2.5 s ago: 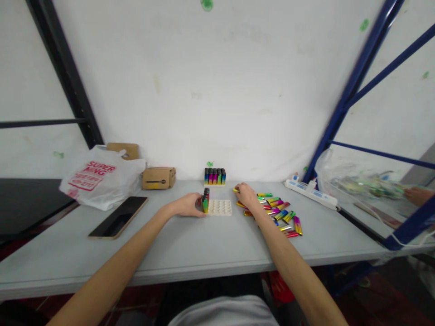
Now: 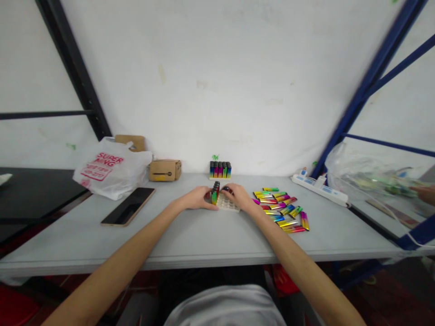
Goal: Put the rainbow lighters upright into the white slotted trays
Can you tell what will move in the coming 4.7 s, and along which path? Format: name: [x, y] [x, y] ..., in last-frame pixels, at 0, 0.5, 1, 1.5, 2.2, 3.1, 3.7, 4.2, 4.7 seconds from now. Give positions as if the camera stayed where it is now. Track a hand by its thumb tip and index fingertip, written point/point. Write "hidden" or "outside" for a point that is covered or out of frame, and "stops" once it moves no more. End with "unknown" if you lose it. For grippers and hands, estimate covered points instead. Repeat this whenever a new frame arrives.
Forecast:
orange and gold lighter: [262, 193] [262, 193] [262, 193] [258, 193] [248, 180] [239, 188] [232, 185] [226, 190] [224, 189]
right hand: [222, 190]/[223, 192] [222, 190]/[224, 189] [220, 194]/[223, 192] [260, 191]/[256, 190] [247, 178]/[244, 178] [237, 177]/[240, 189] [230, 181]/[226, 185] [224, 187]/[229, 189] [218, 191]/[223, 191]

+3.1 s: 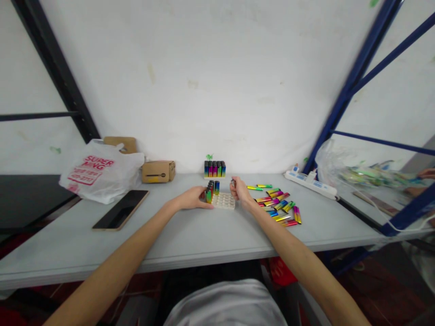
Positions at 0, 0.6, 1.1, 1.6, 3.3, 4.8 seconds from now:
orange and gold lighter: [234, 187] [226, 184] [221, 189] [219, 188] [216, 190] hidden
green and gold lighter: [255, 188] [255, 188] [255, 188] [255, 188] [230, 181] [218, 193]
right hand: [232, 175]/[235, 187] [224, 180]/[221, 184] [219, 186]/[224, 188] [213, 191]/[218, 190] [225, 177]/[225, 186] [216, 193]/[217, 192]

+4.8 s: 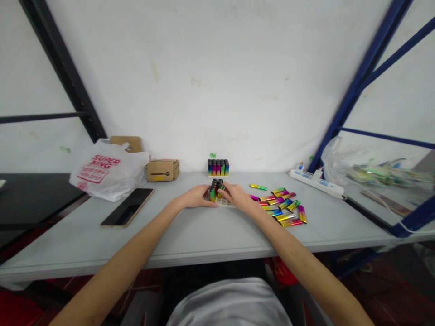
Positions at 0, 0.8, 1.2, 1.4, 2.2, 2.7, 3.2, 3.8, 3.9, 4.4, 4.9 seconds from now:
green and gold lighter: [258, 187] [258, 185] [248, 174] [246, 176] [241, 180] [226, 192] [219, 193] stops
magenta and gold lighter: [254, 198] [254, 198] [254, 198] [254, 198] [254, 198] [254, 198] [254, 198] [249, 195] [248, 195] [245, 180] [243, 181]
right hand: [219, 191]/[220, 190] [259, 185]/[262, 185] [248, 172]/[247, 174] [247, 169]/[245, 176] [235, 177]/[238, 186] [223, 189]/[231, 196] [217, 195]/[222, 192] [247, 191]/[250, 190] [249, 197]/[251, 195] [244, 176]/[245, 180] [236, 176]/[239, 186]

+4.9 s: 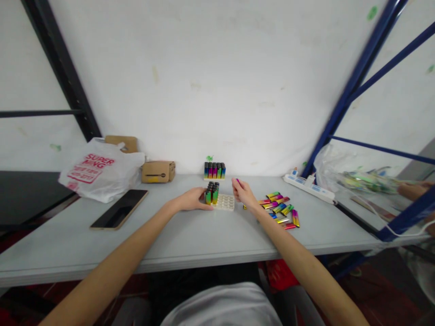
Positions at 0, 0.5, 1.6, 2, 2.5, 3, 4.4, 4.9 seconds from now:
magenta and gold lighter: [239, 185] [236, 187] [216, 199] [216, 196] [212, 200] stops
green and gold lighter: [273, 195] [273, 195] [273, 195] [273, 195] [275, 196] [264, 187] [231, 186] [226, 190]
right hand: [232, 179]/[235, 189] [229, 184]/[232, 191] [214, 198]/[218, 201] [213, 203]/[222, 204] [272, 188]/[281, 192] [263, 187]/[264, 186] [230, 176]/[225, 183] [223, 186]/[225, 183]

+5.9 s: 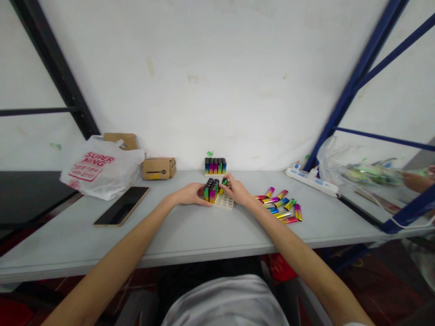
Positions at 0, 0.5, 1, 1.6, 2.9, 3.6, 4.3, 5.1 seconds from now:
red and gold lighter: [261, 196] [261, 196] [255, 193] [230, 173] [228, 185] [222, 189] stops
pile of rainbow lighters: [281, 206] [281, 206] [281, 206] [281, 206] [281, 206] [281, 206] [279, 208] [262, 194]
right hand: [221, 186]/[221, 182] [232, 187]/[229, 182] [260, 196]/[258, 194] [237, 166]/[235, 169] [227, 181]/[227, 180] [219, 189]/[222, 187] [278, 219]/[272, 199] [277, 185]/[274, 185]

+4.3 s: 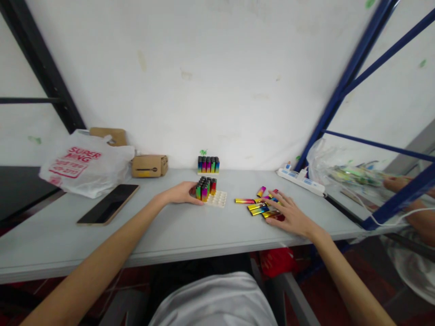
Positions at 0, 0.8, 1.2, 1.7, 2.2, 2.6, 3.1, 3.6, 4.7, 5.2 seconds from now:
magenta and gold lighter: [286, 211] [286, 211] [269, 197] [277, 189] [239, 167] [231, 180] [227, 179] [214, 189] stops
red and gold lighter: [245, 201] [245, 201] [245, 201] [245, 201] [245, 201] [245, 201] [245, 201] [245, 201] [245, 201] [229, 183]
pile of rainbow lighters: [267, 206] [251, 193] stops
right hand: [268, 218]/[262, 199] [268, 185]/[266, 184] [269, 191]/[264, 187] [272, 190]/[273, 188] [238, 158]/[237, 169] [230, 175]/[233, 184] [227, 171]/[223, 180] [214, 187]/[219, 189] [235, 181]/[244, 180] [227, 184]/[229, 187]

